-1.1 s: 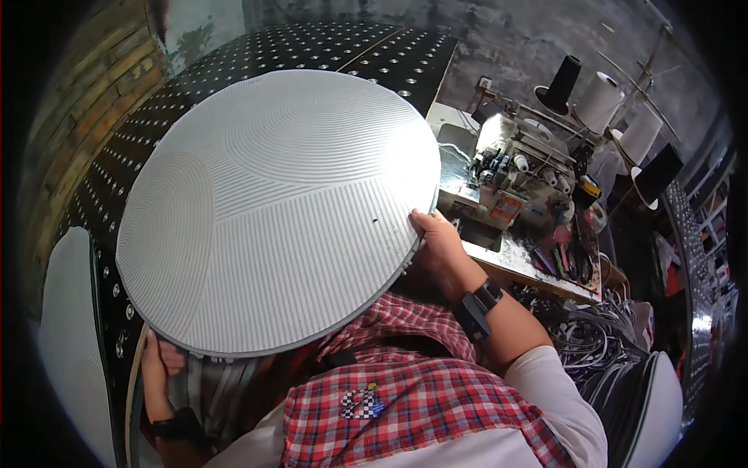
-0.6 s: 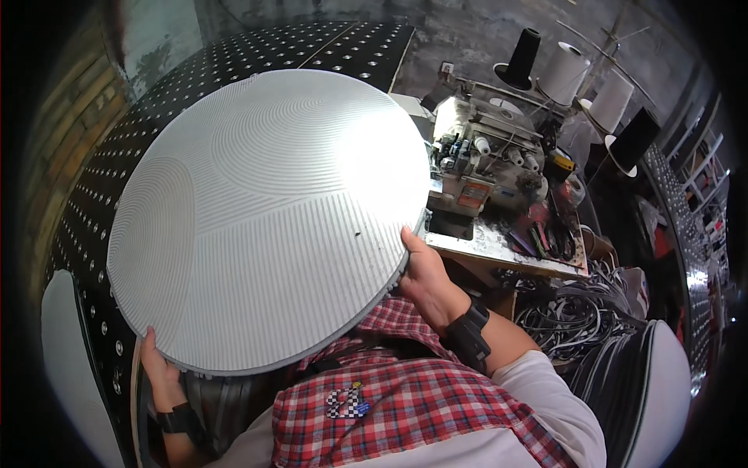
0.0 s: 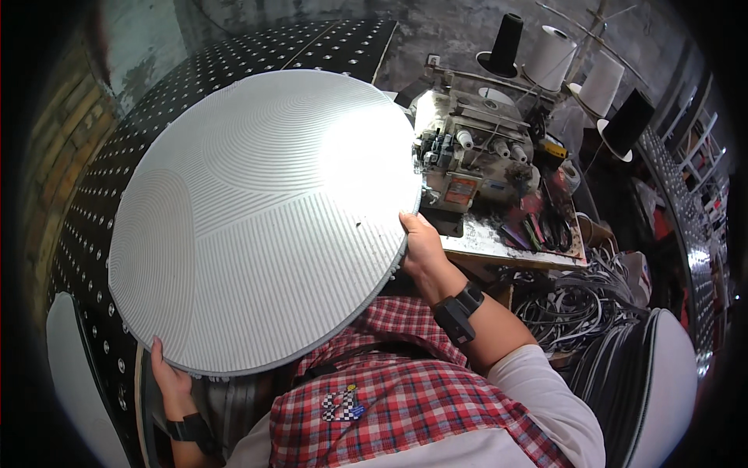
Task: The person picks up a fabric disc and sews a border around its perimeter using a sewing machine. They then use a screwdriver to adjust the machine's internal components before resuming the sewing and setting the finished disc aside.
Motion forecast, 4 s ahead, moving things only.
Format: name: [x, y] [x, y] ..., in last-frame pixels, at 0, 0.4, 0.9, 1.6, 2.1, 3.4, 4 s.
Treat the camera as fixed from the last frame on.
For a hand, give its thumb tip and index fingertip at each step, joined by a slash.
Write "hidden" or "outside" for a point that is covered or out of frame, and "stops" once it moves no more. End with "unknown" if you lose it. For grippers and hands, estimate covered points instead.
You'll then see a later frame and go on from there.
round grey ribbed fabric disc: [267, 211] [234, 216] [219, 242] [225, 224] [240, 208] [240, 206] [253, 211]
left hand: [155, 340]/[162, 329] [112, 339]/[125, 329] [100, 355]/[110, 344] [81, 286]/[74, 273] [81, 226]/[72, 214] [88, 263]/[81, 263] [101, 294]/[96, 298]
right hand: [402, 211]/[391, 208] [355, 243]/[343, 252] [346, 252]/[334, 255] [370, 199]/[363, 195] [385, 211]/[360, 215] [354, 222]/[342, 223] [363, 210]/[355, 210]

